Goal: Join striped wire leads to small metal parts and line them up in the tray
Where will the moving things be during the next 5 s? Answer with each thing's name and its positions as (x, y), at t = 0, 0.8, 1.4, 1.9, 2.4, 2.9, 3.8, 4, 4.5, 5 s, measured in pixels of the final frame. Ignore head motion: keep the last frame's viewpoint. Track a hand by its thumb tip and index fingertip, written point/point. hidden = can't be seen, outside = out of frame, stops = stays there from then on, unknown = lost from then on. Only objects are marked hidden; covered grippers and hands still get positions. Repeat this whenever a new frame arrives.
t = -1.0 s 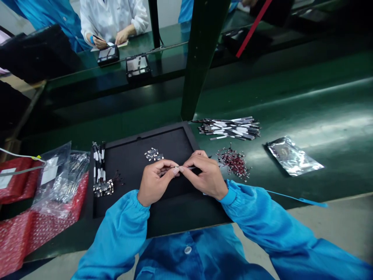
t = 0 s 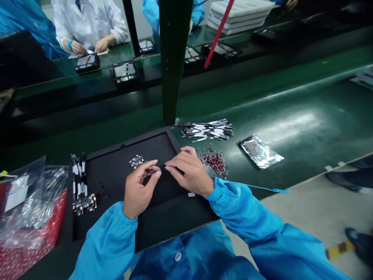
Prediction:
black-and-white striped wire lead: (163, 167) (147, 150) (149, 149) (146, 151) (147, 158) (156, 157) (153, 157) (152, 158) (147, 154) (148, 158)
small metal connector part: (154, 170) (152, 169) (153, 168) (152, 170) (154, 179) (159, 176) hidden hidden (154, 170) (160, 175)
tiny dark red cap: hidden hidden hidden (175, 165) (166, 176) (167, 173) (162, 175) (162, 173) (163, 171) hidden
left hand: (158, 173)/(158, 165) (151, 167)/(144, 166) (152, 167)/(147, 160) (157, 170)/(148, 161) (163, 177)/(165, 175) (163, 174)/(161, 178) (163, 175)/(164, 178) (162, 174)/(163, 174) (159, 171)/(147, 160) (162, 173)/(158, 172)
right hand: (168, 167)/(166, 169) (210, 150)/(207, 150) (206, 149)/(205, 152) (180, 165)/(179, 168) (169, 174)/(170, 177) (169, 174)/(167, 171) (165, 176)/(163, 177) stops

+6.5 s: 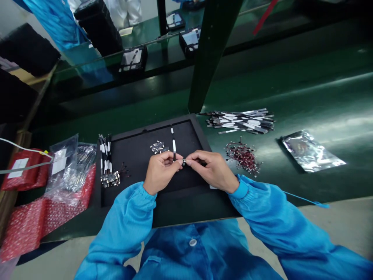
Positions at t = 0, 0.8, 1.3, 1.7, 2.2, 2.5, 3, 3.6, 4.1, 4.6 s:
black-and-white striped wire lead: (174, 144) (175, 143) (177, 144) (177, 143) (175, 144) (178, 144) (182, 142) (104, 156) hidden hidden
small metal connector part: (183, 163) (184, 164) (185, 166) (185, 165) (185, 164) (185, 165) (185, 161) (117, 171) hidden hidden
left hand: (184, 161)/(183, 160) (185, 163)/(184, 162) (186, 165)/(185, 164) (187, 165)/(187, 165) (186, 164)/(184, 161) (187, 163)/(183, 158) (181, 159)/(180, 162) (110, 172)/(112, 173) (138, 165)/(139, 160) (158, 149)/(157, 143)
right hand: (187, 161)/(186, 164) (187, 163)/(187, 166) (187, 164)/(188, 167) (186, 164)/(187, 168) (187, 164)/(188, 166) (187, 164)/(188, 166) (189, 161)/(192, 163) (188, 163)/(188, 163) (195, 162)/(194, 164) (236, 124)/(233, 124)

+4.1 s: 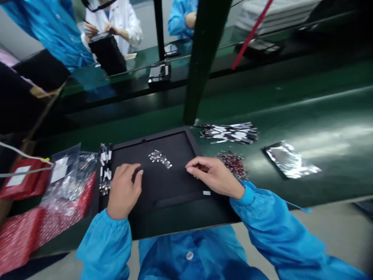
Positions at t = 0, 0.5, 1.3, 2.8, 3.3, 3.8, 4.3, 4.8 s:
black-and-white striped wire lead: hidden hidden hidden (290, 115) (185, 159) (186, 163) stops
small metal connector part: hidden hidden hidden (160, 153) (174, 160) (177, 162) stops
left hand: (139, 171)/(140, 167) (158, 157)/(157, 152) (158, 156)/(157, 151) (161, 152)/(161, 150) (174, 156)/(176, 155) (186, 166)/(181, 162) stops
right hand: (191, 168)/(190, 170) (228, 136)/(226, 136) (233, 136)/(229, 135) (295, 119)/(292, 109) (191, 161)/(187, 161) (191, 165)/(187, 166) stops

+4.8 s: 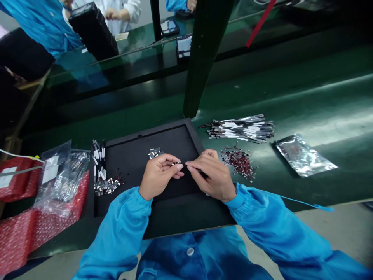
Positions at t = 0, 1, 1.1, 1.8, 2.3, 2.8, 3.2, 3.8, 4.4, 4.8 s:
black-and-white striped wire lead: (185, 164) (186, 166) (186, 166) (186, 167) (186, 166) (186, 164) (187, 166) (188, 166) (192, 166) (186, 167)
small metal connector part: (177, 163) (176, 166) (176, 166) (176, 167) (176, 165) (182, 165) (184, 167) (183, 166) (179, 165) (175, 166)
left hand: (185, 166)/(179, 164) (184, 168)/(182, 167) (185, 168)/(182, 168) (184, 169)/(182, 168) (184, 169)/(182, 167) (182, 167)/(186, 165) (182, 169)/(189, 167) (184, 169)/(188, 168) (185, 168)/(185, 167) (186, 171)/(183, 167)

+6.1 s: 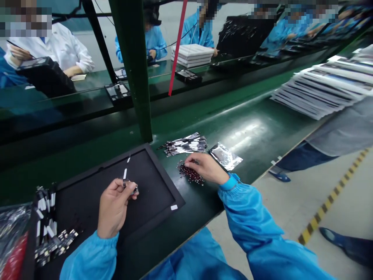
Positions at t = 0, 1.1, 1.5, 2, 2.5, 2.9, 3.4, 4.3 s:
black-and-white striped wire lead: (126, 171) (133, 177) (136, 177) (130, 174) (135, 174) (139, 174) (140, 175) (141, 177)
small metal connector part: (135, 190) (142, 196) (142, 202) (143, 192) (145, 195) stops
left hand: (135, 184)/(128, 187) (150, 195)/(153, 191) (151, 200)/(153, 201) (146, 192)/(145, 187) (148, 194)/(143, 183) (149, 194)/(142, 181) stops
right hand: (188, 161)/(188, 165) (156, 190)/(144, 180) (156, 196)/(147, 193) (152, 191)/(151, 194) (153, 194)/(151, 197) (153, 194)/(152, 198) (154, 195)/(154, 199) (156, 195)/(156, 199)

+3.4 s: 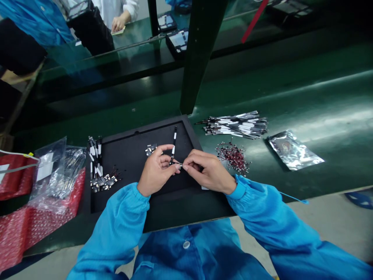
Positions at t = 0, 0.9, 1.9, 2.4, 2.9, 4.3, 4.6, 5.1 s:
black-and-white striped wire lead: (174, 144) (174, 146) (173, 149) (171, 148) (111, 140) hidden hidden hidden
small metal connector part: (178, 163) (180, 164) (178, 171) (177, 170) (121, 175) hidden hidden hidden
black-and-white striped wire lead: hidden hidden hidden hidden hidden (234, 130) (214, 129) (217, 126)
left hand: (182, 166)/(173, 148) (183, 166)/(175, 150) (182, 173)/(175, 152) (182, 170)/(175, 152) (127, 175)/(121, 159) (147, 153)/(142, 154) (139, 150)/(136, 150) (138, 149)/(136, 149)
right hand: (186, 166)/(185, 170) (188, 167)/(188, 171) (181, 170)/(182, 173) (181, 169)/(183, 171) (181, 166)/(179, 162) (248, 132)/(244, 132) (223, 130)/(220, 131) (223, 126)/(220, 130)

